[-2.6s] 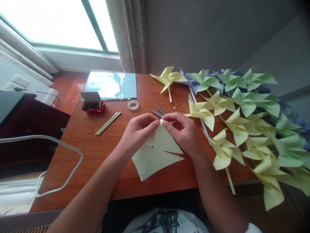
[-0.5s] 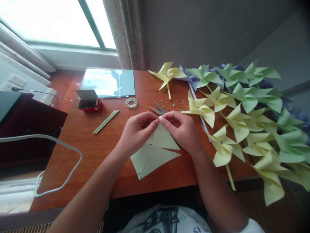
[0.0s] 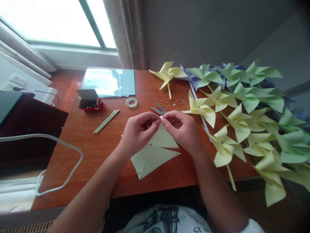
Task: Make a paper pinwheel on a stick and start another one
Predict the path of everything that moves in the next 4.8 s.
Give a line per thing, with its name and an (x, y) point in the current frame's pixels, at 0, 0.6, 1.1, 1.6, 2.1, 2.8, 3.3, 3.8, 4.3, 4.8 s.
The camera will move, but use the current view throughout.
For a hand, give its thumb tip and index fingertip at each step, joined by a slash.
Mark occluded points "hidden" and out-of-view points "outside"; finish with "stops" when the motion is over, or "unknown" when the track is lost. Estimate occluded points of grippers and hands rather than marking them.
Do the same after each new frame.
pale green slit paper square: (152, 146) (153, 145) (153, 146) (154, 145) (152, 144) (152, 139) (152, 139) (152, 139) (153, 139) (154, 142)
left hand: (162, 123)/(161, 125) (161, 123)/(160, 124) (161, 123)/(160, 125) (161, 122)/(160, 123) (157, 121)/(156, 123) (155, 118)/(155, 119) (156, 118)/(155, 118) (157, 117)/(156, 118) (156, 118)/(157, 118) (160, 121)/(160, 123)
right hand: (162, 120)/(162, 121) (162, 121)/(163, 122) (163, 121)/(163, 122) (163, 120)/(162, 121) (161, 122)/(157, 122) (162, 120)/(158, 121) (160, 123)/(152, 118) (162, 122)/(153, 117) (162, 121)/(155, 118) (162, 119)/(162, 121)

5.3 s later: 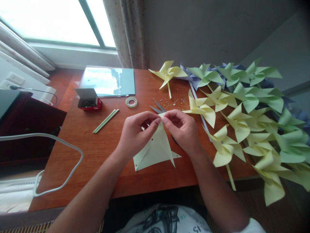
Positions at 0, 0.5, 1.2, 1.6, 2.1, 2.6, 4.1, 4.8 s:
black-handled scissors: (162, 111) (162, 111) (162, 111) (162, 111) (171, 120) (174, 119) (175, 132) (188, 111)
right hand: (162, 119)/(163, 120) (162, 119)/(163, 120) (163, 118)/(164, 120) (162, 119)/(163, 121) (177, 124)/(177, 115) (178, 130)/(181, 119) (173, 147)/(174, 128) (195, 113)/(177, 117)

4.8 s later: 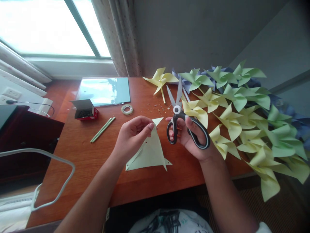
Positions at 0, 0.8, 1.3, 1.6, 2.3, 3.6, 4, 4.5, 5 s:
pale green slit paper square: (148, 146) (143, 152) (144, 151) (145, 149) (145, 148) (153, 128) (152, 131) (149, 133) (146, 152)
black-handled scissors: (179, 115) (166, 123) (164, 122) (164, 122) (157, 122) stops
left hand: (157, 125)/(155, 128) (159, 130)/(152, 129) (157, 129)/(151, 129) (156, 127)/(150, 130) (156, 128)/(153, 125) (141, 117)/(141, 115) (142, 115)/(140, 113) (137, 114)/(135, 121) (156, 131)/(154, 136)
right hand: (185, 117)/(170, 121) (170, 134)/(172, 123) (169, 132)/(170, 123) (170, 131)/(171, 122) (156, 125)/(154, 120) (177, 116)/(178, 117) (175, 120)/(177, 119) (176, 118)/(174, 117) (160, 124)/(161, 123)

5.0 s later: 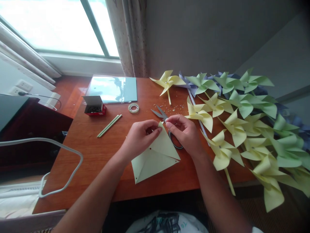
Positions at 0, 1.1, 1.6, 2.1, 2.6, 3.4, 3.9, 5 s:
right hand: (167, 124)/(167, 123) (166, 127)/(163, 128) (166, 127)/(161, 129) (167, 124)/(164, 123) (164, 127)/(165, 127) (164, 126)/(164, 127) (164, 127)/(165, 128) (166, 128)/(166, 129)

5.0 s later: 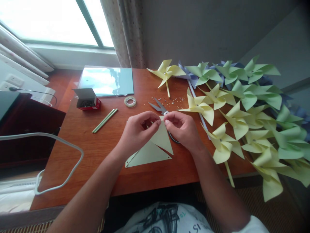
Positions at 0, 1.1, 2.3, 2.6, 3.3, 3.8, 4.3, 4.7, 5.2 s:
right hand: (164, 122)/(164, 123) (163, 121)/(163, 123) (164, 120)/(162, 123) (163, 120)/(162, 121) (163, 120)/(162, 121) (163, 122)/(156, 120) (162, 123)/(155, 119) (165, 118)/(161, 119) (163, 120)/(164, 121)

